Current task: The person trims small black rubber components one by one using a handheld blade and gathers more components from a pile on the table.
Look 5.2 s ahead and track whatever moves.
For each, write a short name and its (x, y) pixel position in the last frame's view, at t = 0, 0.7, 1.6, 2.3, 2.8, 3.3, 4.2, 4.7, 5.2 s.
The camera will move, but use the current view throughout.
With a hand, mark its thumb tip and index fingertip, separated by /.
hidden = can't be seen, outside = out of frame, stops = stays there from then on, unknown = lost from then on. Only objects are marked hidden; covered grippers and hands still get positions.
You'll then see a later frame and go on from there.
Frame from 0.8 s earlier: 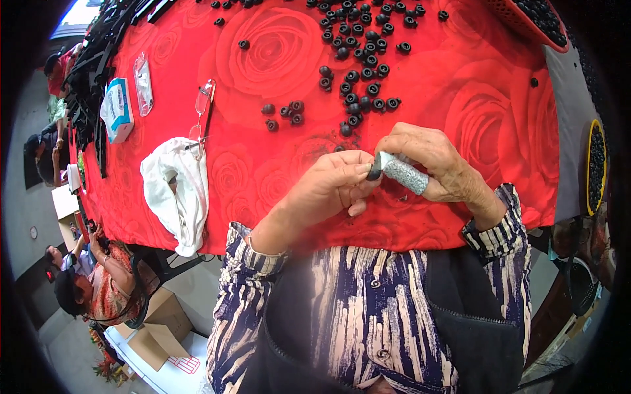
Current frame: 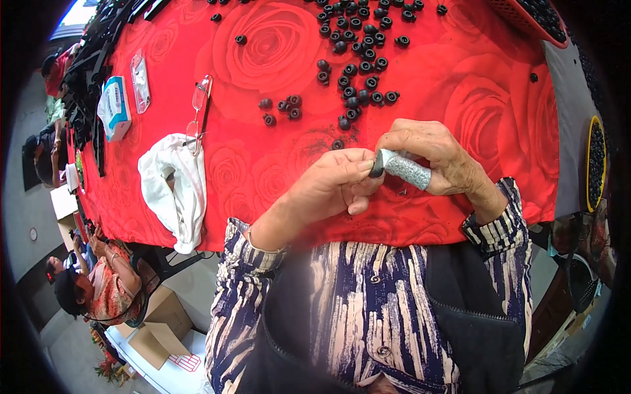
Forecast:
small metal blade: (382, 158) (381, 141) (379, 151) (394, 187) (406, 158) (399, 154) (408, 156) (407, 185) (408, 200)
small black rubber component: (376, 169) (372, 157) (370, 153) (376, 154) (315, 122) (262, 99) stops
small black rubber component: (337, 145) (337, 145) (337, 145) (337, 145) (337, 145) (337, 145) (359, 144) (377, 161) (379, 160)
left hand: (371, 159)/(379, 172) (361, 148)/(379, 153) (357, 144)/(373, 150) (365, 148)/(384, 153) (280, 109)/(274, 105) (337, 127)/(338, 114) (352, 148)/(353, 135) (365, 162)/(376, 157) (368, 159)/(382, 158)
right hand: (396, 172)/(383, 152) (390, 153)/(383, 132) (388, 163)/(383, 141) (394, 170)/(384, 149) (387, 143)/(396, 137) (382, 142)/(390, 133) (385, 152)/(381, 132) (386, 177)/(374, 148) (388, 180)/(387, 159)

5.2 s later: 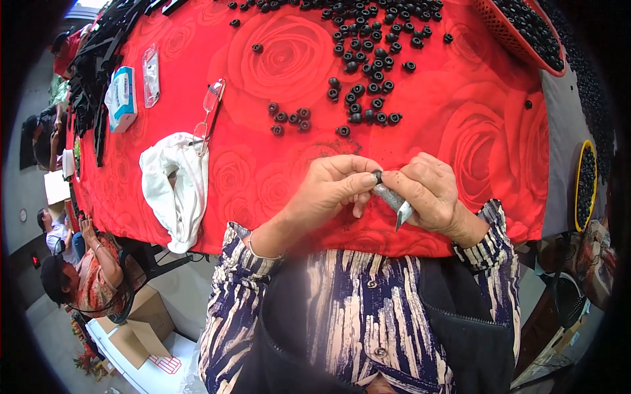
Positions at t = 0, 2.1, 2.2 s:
small metal blade: (403, 214) (391, 177) (400, 167)
small black rubber component: (378, 176) (358, 159) (360, 161)
left hand: (369, 174)/(381, 174) (347, 154)/(363, 155) (350, 156)/(365, 159)
right hand: (385, 195)/(387, 175) (382, 200)/(379, 176) (387, 192)/(384, 162)

